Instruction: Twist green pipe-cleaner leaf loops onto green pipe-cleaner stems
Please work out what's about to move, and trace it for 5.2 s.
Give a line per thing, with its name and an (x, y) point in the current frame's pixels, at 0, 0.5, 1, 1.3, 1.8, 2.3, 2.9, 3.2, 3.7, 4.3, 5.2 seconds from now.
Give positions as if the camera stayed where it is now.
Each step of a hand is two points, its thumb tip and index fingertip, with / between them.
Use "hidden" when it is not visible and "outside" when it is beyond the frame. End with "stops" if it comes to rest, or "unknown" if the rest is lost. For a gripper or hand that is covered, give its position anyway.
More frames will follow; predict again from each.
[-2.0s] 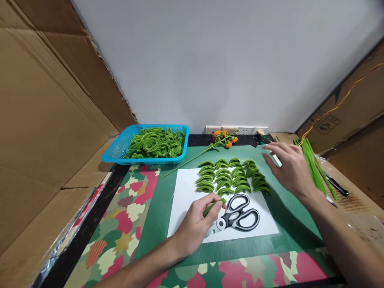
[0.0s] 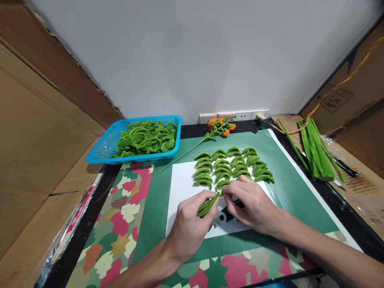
green pipe-cleaner leaf loop: (208, 205) (208, 205) (207, 205) (207, 205) (207, 204) (209, 204) (207, 201) (208, 202) (206, 200) (207, 200) (207, 193)
left hand: (217, 200)/(220, 203) (217, 200)/(218, 207) (217, 200)/(218, 207) (219, 198)/(218, 206) (223, 197)/(216, 212) (223, 199)/(218, 212) (222, 197)/(215, 210) (221, 197)/(218, 201) (220, 195)/(217, 201) (220, 193)/(216, 197) (216, 190)/(217, 193)
right hand: (227, 194)/(223, 200) (226, 199)/(221, 201) (227, 200)/(222, 203) (227, 199)/(222, 202) (226, 199)/(221, 204) (225, 201)/(222, 206) (226, 197)/(222, 199) (226, 194)/(220, 199) (222, 199)/(222, 201) (218, 194)/(218, 195) (224, 190)/(220, 191)

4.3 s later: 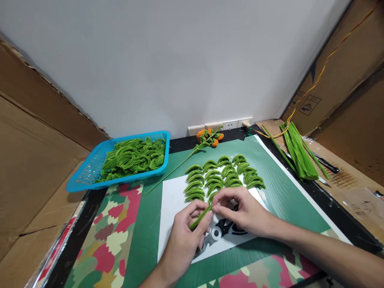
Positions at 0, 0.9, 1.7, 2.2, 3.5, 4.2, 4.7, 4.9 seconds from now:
green pipe-cleaner leaf loop: (200, 218) (200, 210) (202, 218) (201, 219) (211, 206) (214, 206) (211, 198) (212, 197)
left hand: (213, 209)/(211, 213) (209, 206)/(211, 209) (213, 209)/(210, 230) (214, 212)/(216, 231) (207, 202)/(202, 213) (209, 210)/(198, 218) (204, 198)/(195, 204) (205, 203)/(197, 207)
right hand: (211, 210)/(212, 211) (217, 205)/(213, 206) (218, 214)/(208, 205) (214, 215)/(215, 216) (224, 200)/(221, 204) (223, 200)/(222, 209) (222, 194)/(224, 205) (221, 194)/(229, 205)

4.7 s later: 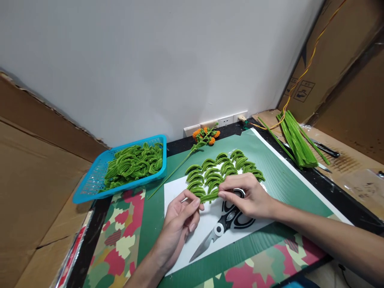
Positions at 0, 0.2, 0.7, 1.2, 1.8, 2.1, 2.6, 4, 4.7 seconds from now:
green pipe-cleaner leaf loop: (209, 197) (210, 196) (207, 198) (209, 200) (210, 200) (210, 196) (213, 202) (217, 201) (214, 204)
left hand: (201, 198)/(195, 204) (203, 203)/(196, 207) (199, 205)/(202, 196) (200, 204)/(201, 198) (200, 206)/(202, 201) (201, 200)/(204, 198) (205, 203)/(206, 216) (218, 212)/(220, 210) (213, 207)/(212, 217)
right hand: (219, 192)/(222, 203) (217, 192)/(227, 202) (215, 197)/(228, 205) (217, 200)/(228, 205) (217, 202)/(228, 207) (215, 195)/(226, 203) (219, 203)/(231, 208) (214, 213)/(221, 206) (218, 205)/(217, 204)

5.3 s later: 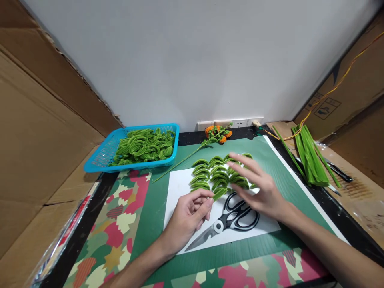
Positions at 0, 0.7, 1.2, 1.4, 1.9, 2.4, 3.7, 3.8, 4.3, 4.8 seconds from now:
green pipe-cleaner leaf loop: (219, 194) (211, 205) (210, 206) (209, 207) (207, 203) (206, 205) (205, 205) (204, 205) (210, 209) (206, 206)
left hand: (216, 198)/(216, 200) (219, 203)/(219, 205) (219, 206)/(215, 206) (219, 208)/(216, 208) (217, 204)/(215, 204) (218, 205)/(215, 204) (211, 203)/(215, 210) (212, 202)/(214, 212) (210, 208)/(217, 214) (215, 206)/(218, 204)
right hand: (238, 181)/(229, 164) (233, 203)/(223, 205) (223, 207)/(221, 210) (221, 206)/(227, 213) (221, 208)/(220, 212) (223, 207)/(220, 211) (223, 206)/(219, 202) (225, 209)/(217, 202) (221, 208)/(221, 213) (220, 202)/(222, 209)

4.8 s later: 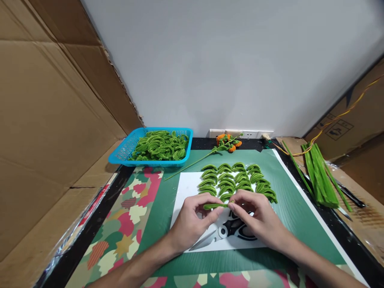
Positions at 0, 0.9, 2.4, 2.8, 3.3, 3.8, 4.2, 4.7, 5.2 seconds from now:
green pipe-cleaner leaf loop: (215, 206) (222, 215) (218, 210) (224, 206) (226, 204) (226, 207) (228, 208) (228, 200) (228, 202)
left hand: (223, 208)/(225, 207) (229, 211)/(224, 224) (222, 212)/(226, 209) (223, 211)/(228, 208) (226, 214)/(224, 213) (233, 217)/(218, 208) (228, 205)/(221, 200) (229, 206)/(221, 195) (229, 208)/(223, 198)
right hand: (229, 204)/(230, 212) (240, 225)/(233, 228) (226, 214)/(227, 207) (225, 211)/(227, 205) (227, 208)/(225, 209) (224, 211)/(227, 216) (227, 202)/(230, 206) (230, 206)/(227, 198) (231, 212)/(227, 193)

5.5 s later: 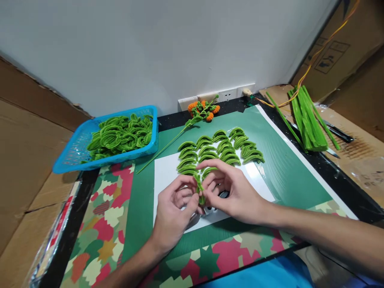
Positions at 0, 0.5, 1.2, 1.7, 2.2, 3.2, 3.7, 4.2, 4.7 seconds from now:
green pipe-cleaner leaf loop: (200, 189) (203, 188) (203, 196) (206, 198) (189, 192) (188, 194) (188, 188) (193, 192) (197, 198)
left hand: (208, 192)/(198, 186) (205, 188)/(200, 189) (204, 190)/(199, 189) (207, 191)/(204, 191) (201, 188)/(201, 190) (201, 186)/(202, 194) (197, 181)/(198, 189) (203, 190)/(200, 190) (207, 195)/(203, 198)
right hand: (204, 198)/(195, 172) (207, 189)/(197, 171) (212, 194)/(194, 191) (207, 187)/(199, 181) (209, 186)/(205, 190) (217, 182)/(208, 190) (214, 186)/(207, 191) (204, 191)/(204, 195) (210, 191)/(210, 200)

